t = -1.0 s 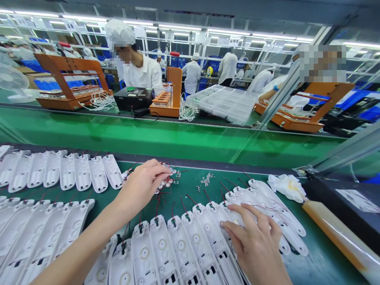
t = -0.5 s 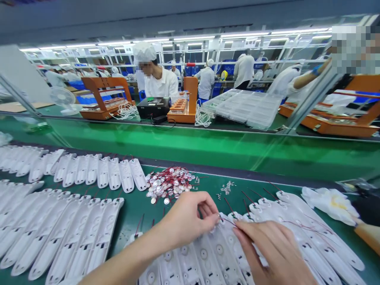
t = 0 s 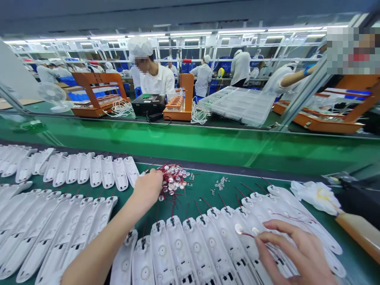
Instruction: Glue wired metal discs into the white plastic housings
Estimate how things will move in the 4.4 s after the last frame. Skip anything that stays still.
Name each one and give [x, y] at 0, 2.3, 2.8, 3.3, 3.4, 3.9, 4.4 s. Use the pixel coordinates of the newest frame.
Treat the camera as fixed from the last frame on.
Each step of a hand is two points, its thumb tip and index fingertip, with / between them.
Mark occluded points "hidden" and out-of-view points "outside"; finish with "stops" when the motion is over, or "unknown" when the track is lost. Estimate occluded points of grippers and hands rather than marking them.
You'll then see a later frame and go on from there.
metal disc with red and black wires: hidden hidden [223, 233] [218, 247] [216, 245] [214, 243] [212, 243]

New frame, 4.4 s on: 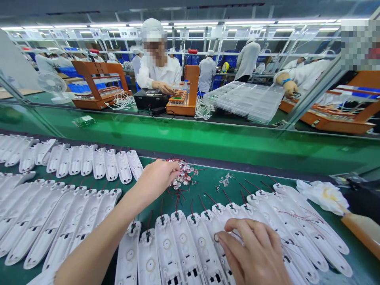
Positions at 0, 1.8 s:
left hand: [178, 171]/[178, 174] [152, 168]/[153, 171]
right hand: [233, 238]/[219, 239] [278, 245]/[277, 240]

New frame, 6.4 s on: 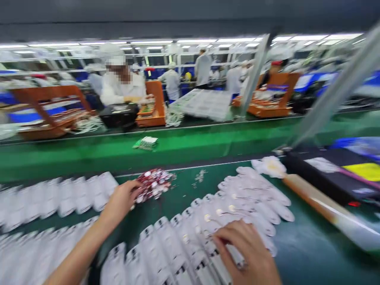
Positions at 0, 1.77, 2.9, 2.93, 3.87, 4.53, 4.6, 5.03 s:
metal disc with red and black wires: hidden hidden [161, 262] [161, 262] [152, 259] stops
metal disc with red and black wires: hidden hidden hidden hidden hidden [143, 220] [143, 227] [139, 258]

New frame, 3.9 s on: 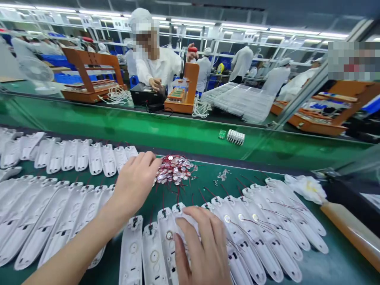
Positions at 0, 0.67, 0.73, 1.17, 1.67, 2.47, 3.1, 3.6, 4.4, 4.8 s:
metal disc with red and black wires: hidden [173, 199] [173, 205] [164, 231] [153, 260] [152, 255] stops
metal disc with red and black wires: hidden hidden hidden hidden hidden [148, 184] [147, 256] [132, 251] stops
left hand: [153, 164]/[157, 167] [178, 194]/[172, 195] [177, 201]/[172, 202] [153, 194]/[154, 193] [145, 177]/[147, 179] [142, 182]/[146, 182] [136, 248]/[148, 232] [124, 251]/[143, 231] [116, 247]/[142, 231] [202, 188]/[209, 187]
right hand: [182, 230]/[175, 223] [194, 215]/[194, 199] [193, 220]/[189, 210] unknown

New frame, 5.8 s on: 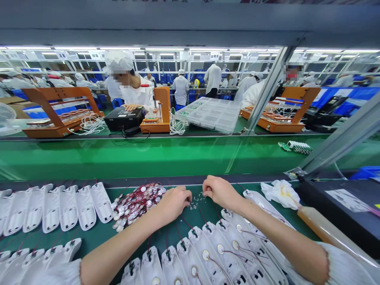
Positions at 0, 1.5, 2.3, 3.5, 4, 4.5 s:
left hand: [187, 202]/[190, 201] [190, 206]/[190, 203] [189, 198]/[191, 201] [198, 213]/[202, 209] [194, 201]/[194, 203] [194, 203]/[195, 206]
right hand: [203, 192]/[206, 192] [257, 234]/[254, 239] outside [267, 257]/[260, 255] outside outside

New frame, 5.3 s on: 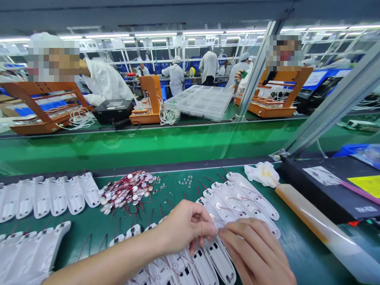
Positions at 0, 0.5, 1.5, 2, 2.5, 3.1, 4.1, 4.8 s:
left hand: [230, 230]/[210, 231] [183, 202]/[187, 200] [200, 201]/[203, 205] [225, 243]/[233, 245] [180, 185]/[184, 184] [180, 179]/[178, 182] [230, 244]/[219, 232] [170, 182]/[169, 184]

